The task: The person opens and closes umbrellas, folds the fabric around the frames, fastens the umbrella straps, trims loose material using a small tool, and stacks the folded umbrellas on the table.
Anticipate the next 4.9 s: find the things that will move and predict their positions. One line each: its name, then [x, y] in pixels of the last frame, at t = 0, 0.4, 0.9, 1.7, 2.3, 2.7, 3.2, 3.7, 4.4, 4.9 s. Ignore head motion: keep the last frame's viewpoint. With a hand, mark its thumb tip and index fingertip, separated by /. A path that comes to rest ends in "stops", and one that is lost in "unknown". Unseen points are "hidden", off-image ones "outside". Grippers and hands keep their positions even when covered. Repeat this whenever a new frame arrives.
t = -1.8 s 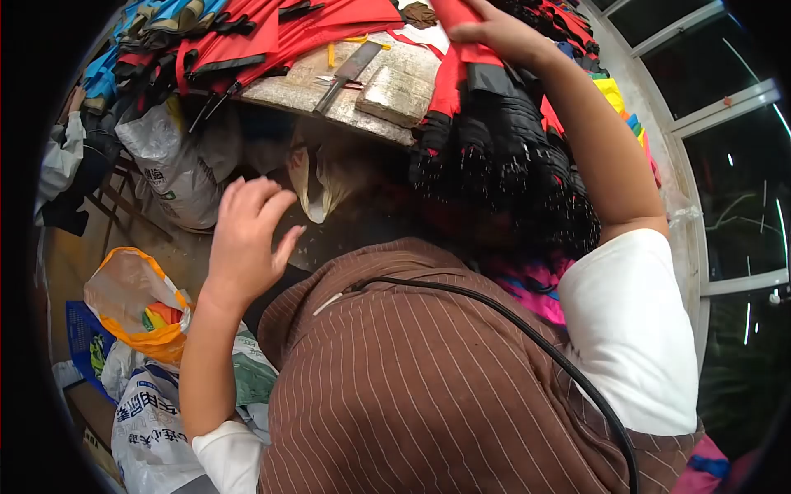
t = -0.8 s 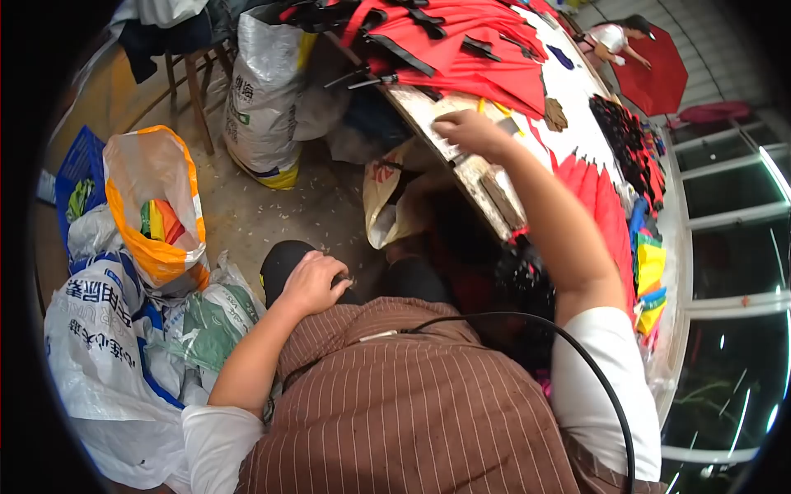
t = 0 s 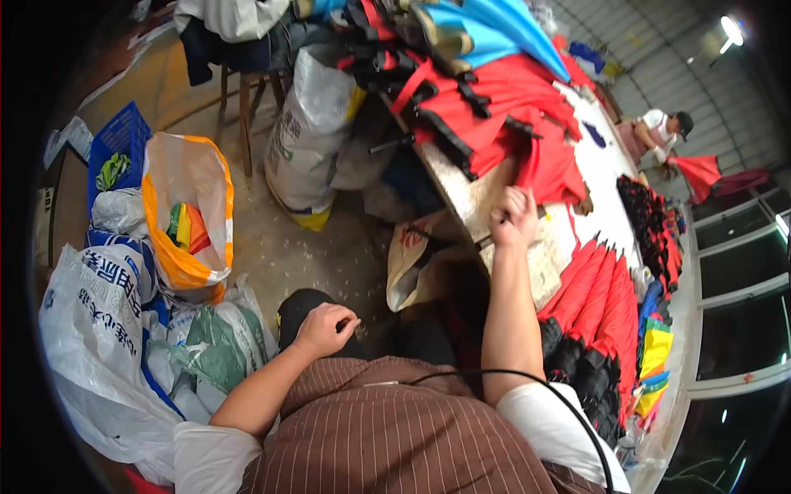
red and black umbrella: [550, 167] [646, 123] [702, 102] [746, 118] [746, 103] [751, 178] [752, 193] [173, 214] [133, 66] [343, 248]
left hand: [356, 322]/[351, 321] [379, 332]/[375, 328] [502, 416]/[494, 360] [445, 447]/[423, 452] [560, 454]/[516, 465] [503, 465]/[480, 465] [454, 429]/[443, 440] [422, 349]/[442, 340] [228, 292]/[231, 303] [244, 365]/[240, 357]
right hand: [532, 187]/[530, 200] [617, 233]/[602, 250] [468, 387]/[459, 367] [769, 124]/[768, 143] [771, 139]/[751, 145] [779, 190]/[772, 186] unknown

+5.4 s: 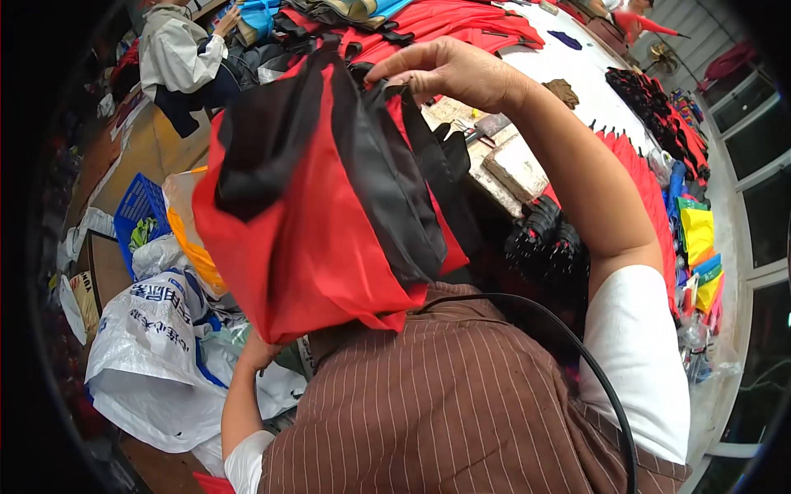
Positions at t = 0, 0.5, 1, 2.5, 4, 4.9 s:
red and black umbrella: [328, 204] [198, 178] [238, 199] [226, 232] [190, 197] [212, 250]
right hand: [398, 93]/[377, 83] [358, 203]/[312, 170] [338, 230]/[313, 207] [363, 225]/[356, 229] [341, 240]/[320, 197] [345, 275]/[325, 249]

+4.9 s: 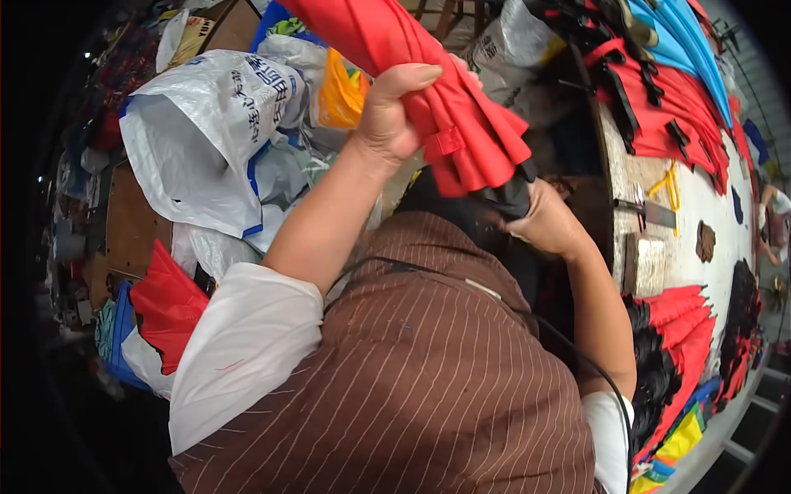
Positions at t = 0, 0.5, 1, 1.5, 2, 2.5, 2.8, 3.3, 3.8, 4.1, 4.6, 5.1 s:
red and black umbrella: [414, 80] [444, 91] [484, 149] [484, 159] [461, 132] [459, 131] [458, 131] [449, 143] [455, 148] [451, 145] [397, 100] [433, 132]
left hand: [437, 63]/[449, 56] [457, 84]/[467, 62] [464, 81]/[478, 94] [490, 113]/[500, 123] [478, 108]/[477, 113] [448, 94]/[455, 95] [448, 95]/[459, 93] [447, 98]/[457, 102] [457, 107]/[470, 110] [455, 110]/[462, 110] [367, 50]/[388, 58] [424, 87]/[446, 100]
right hand: [496, 217]/[499, 181] [555, 191]/[545, 164] [470, 213]/[458, 205] [545, 155]/[540, 148] [449, 259]/[438, 248] [532, 212]/[542, 208] [524, 221]/[523, 225] [562, 203]/[551, 204] [542, 213]/[530, 217] [523, 199]/[518, 205] [549, 213]/[550, 207] [532, 224]/[539, 205]

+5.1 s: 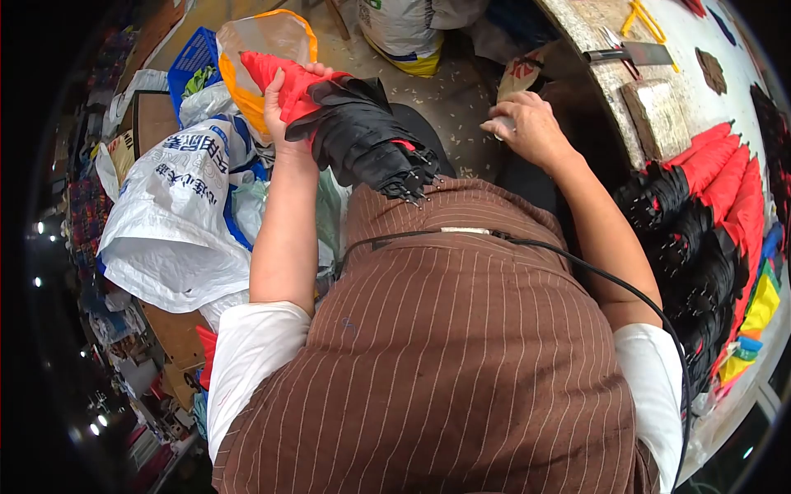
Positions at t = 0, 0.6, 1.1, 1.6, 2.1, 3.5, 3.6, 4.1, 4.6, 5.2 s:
red and black umbrella: [315, 105] [331, 103] [320, 113] [310, 121] [384, 109] [370, 55] [357, 63] [285, 75] [326, 71] [316, 73]
left hand: [274, 75]/[306, 68] [310, 74]/[315, 65] [293, 86]/[300, 78] [276, 91]/[285, 83] [354, 74]/[391, 78] [413, 63]/[385, 40] [397, 71]/[369, 49] [319, 70]/[293, 50] [362, 82]/[331, 43] [347, 67]/[326, 53]
right hand: [494, 128]/[492, 102] [480, 161]/[474, 136] [471, 150]/[475, 134] [449, 178]/[444, 151] [395, 148]/[396, 75] [410, 54]/[429, 63] [454, 9]/[465, 36] [497, 14]/[495, 24] [345, 80]/[365, 66] [404, 42]/[409, 50]

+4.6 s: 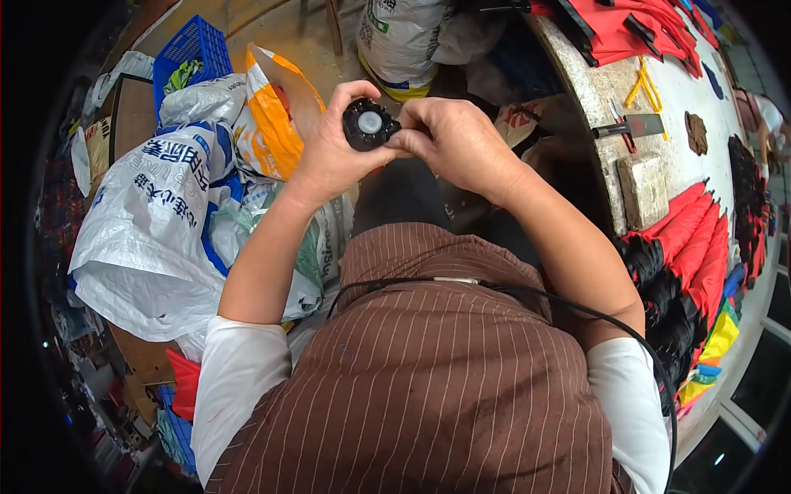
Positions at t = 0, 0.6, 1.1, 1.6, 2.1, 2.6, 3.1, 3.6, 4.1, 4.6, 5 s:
red and black umbrella: [368, 128] [341, 133] outside [426, 75] [410, 91] [414, 98] [379, 117] [376, 167] [443, 130] hidden [705, 466]
metal cleaver: [635, 126] [635, 126] [640, 125] [652, 109] [664, 49] [546, 54] [624, 100] [629, 107] stops
left hand: [406, 149]/[378, 96] [385, 123]/[363, 101] unknown
right hand: [393, 149]/[410, 131] [460, 119]/[460, 126] [604, 118]/[629, 124] [611, 139]/[632, 134] [558, 174]/[605, 116] [539, 177]/[563, 126] [604, 127]/[619, 118] [449, 148]/[416, 153] [631, 365]/[689, 150] [718, 384]/[742, 366] [693, 381]/[710, 369]

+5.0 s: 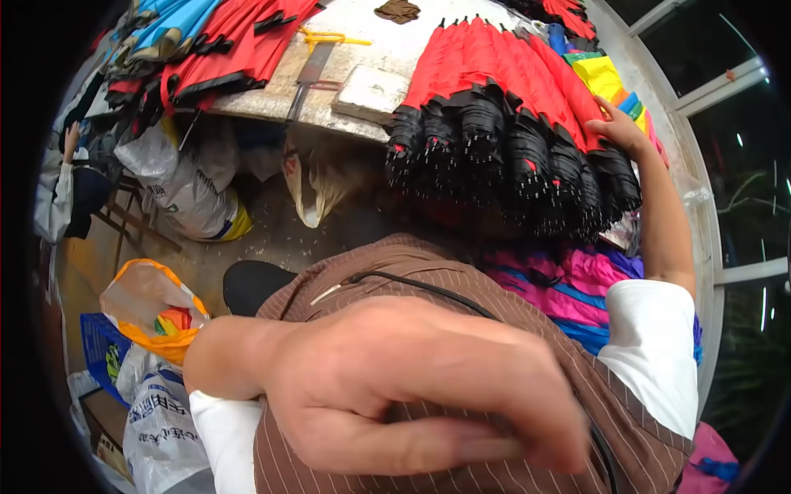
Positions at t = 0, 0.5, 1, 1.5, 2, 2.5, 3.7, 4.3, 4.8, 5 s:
red and black umbrella: [253, 49] [253, 49] [253, 49] [242, 44] [257, 25] outside hidden hidden hidden [76, 131]
right hand: [589, 124]/[594, 98] [551, 65]/[550, 42] [213, 157]/[212, 148] [196, 108]/[192, 120] [264, 21]/[270, 26] [197, 107]/[193, 103] unknown

